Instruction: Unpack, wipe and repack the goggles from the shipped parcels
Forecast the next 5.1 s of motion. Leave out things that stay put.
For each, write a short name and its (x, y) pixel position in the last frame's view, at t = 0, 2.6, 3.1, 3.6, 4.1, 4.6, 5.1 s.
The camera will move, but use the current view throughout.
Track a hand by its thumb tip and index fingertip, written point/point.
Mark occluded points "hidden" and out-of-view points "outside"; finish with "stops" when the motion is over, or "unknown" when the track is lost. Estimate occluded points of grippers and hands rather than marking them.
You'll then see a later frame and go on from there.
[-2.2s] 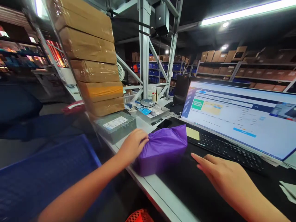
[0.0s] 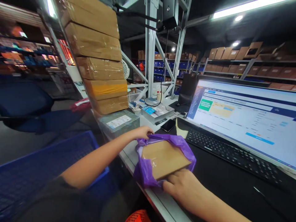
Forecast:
purple plastic mailer bag: (148, 168) hidden (184, 186) (180, 190) (170, 186) (169, 184) (174, 188)
small brown cardboard box: (163, 159) hidden (176, 158) (175, 158) (172, 160) (176, 160) (177, 160)
thin black knife: (265, 197) (265, 197) (265, 197) (225, 159) (164, 134) (182, 149) (187, 147)
right hand: (164, 185)/(168, 189) (225, 164)/(221, 160) outside/(283, 214) (230, 165)/(227, 163) (174, 135)/(173, 138) (198, 157)/(188, 154) (242, 185)/(233, 174)

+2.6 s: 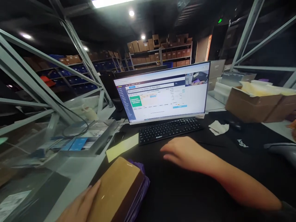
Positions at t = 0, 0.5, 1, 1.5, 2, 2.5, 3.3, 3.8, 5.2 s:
purple plastic mailer bag: hidden (147, 218) outside outside outside outside (156, 204) stops
small brown cardboard box: hidden (124, 197) (117, 206) (113, 216) (123, 203) (125, 199) (119, 213) (121, 209) (107, 195)
thin black knife: (212, 145) (212, 145) (166, 150) (83, 189) (118, 185) (126, 174) (137, 160) hidden hidden
goggles box sleeve with goggles picture: hidden hidden hidden hidden hidden hidden (114, 202) (116, 203) (105, 183)
right hand: (167, 156)/(164, 153) (218, 149)/(210, 147) (170, 153)/(170, 150) (103, 175)/(108, 176) (140, 179)/(132, 181) (179, 172)/(173, 164) (135, 175)/(136, 163) (156, 164)/(156, 167) (154, 210)/(140, 199)

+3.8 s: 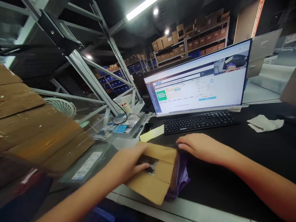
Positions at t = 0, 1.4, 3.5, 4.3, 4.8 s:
small brown cardboard box: (153, 171) (142, 163) hidden (135, 160) (145, 169)
goggles box sleeve with goggles picture: (149, 166) (141, 154) hidden (134, 153) (140, 163)
left hand: (146, 163)/(149, 149) (133, 151)/(131, 151) unknown
right hand: (179, 145)/(179, 148) (178, 173)/(166, 165) (221, 124)/(219, 116) (131, 179)/(140, 172) (152, 197)/(146, 168)

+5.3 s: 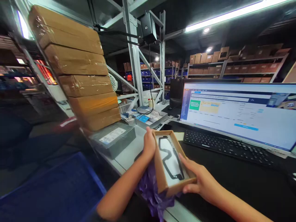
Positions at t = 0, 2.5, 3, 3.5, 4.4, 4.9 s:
purple plastic mailer bag: (152, 192) hidden (143, 154) (127, 152) (131, 162) (131, 162)
small brown cardboard box: (171, 162) hidden (157, 131) (138, 133) (128, 139) (128, 139)
goggles box sleeve with goggles picture: (170, 159) hidden (212, 167) (212, 168) (218, 171) (222, 172)

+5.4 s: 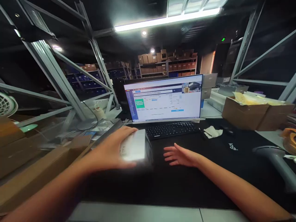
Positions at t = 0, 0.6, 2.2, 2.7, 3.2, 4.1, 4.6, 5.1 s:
goggles box sleeve with goggles picture: (136, 150) (157, 132) (148, 168) (146, 177) (122, 156) (120, 140) (122, 142) (121, 142)
silver inner box tray: hidden hidden hidden hidden hidden (176, 144) (182, 150) (177, 181)
left hand: (133, 161)/(138, 131) (148, 119)/(143, 107) (120, 204)/(122, 162) (122, 208)/(128, 165) (110, 172)/(105, 146) (122, 144)/(107, 128) (121, 148)/(111, 131) (138, 182)/(128, 145)
right hand: (174, 143)/(164, 151) (185, 136)/(162, 145) unknown

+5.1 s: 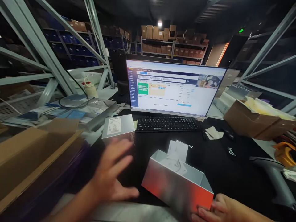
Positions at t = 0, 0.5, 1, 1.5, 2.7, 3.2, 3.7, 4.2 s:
silver inner box tray: (178, 184) (179, 188) (177, 192) (177, 188) (173, 139) stops
black Wakening goggles case: (185, 146) (185, 146) (185, 146) (185, 146) (180, 128) (178, 156) (176, 139) (172, 134)
white printed card: (178, 152) (178, 152) (174, 155) (173, 186) hidden hidden hidden hidden
left hand: (139, 185)/(131, 143) (154, 194)/(148, 202) (156, 205)/(145, 207) (159, 203)/(147, 205) (186, 161)/(171, 130) (177, 175)/(174, 137) (181, 151)/(165, 124) (161, 125)/(173, 127)
right hand: (205, 215)/outside (208, 159)/(204, 153) (185, 155)/(182, 159) (192, 161)/(192, 149) (196, 140)/(191, 128) (200, 153)/(192, 142) (190, 169)/(183, 172) unknown

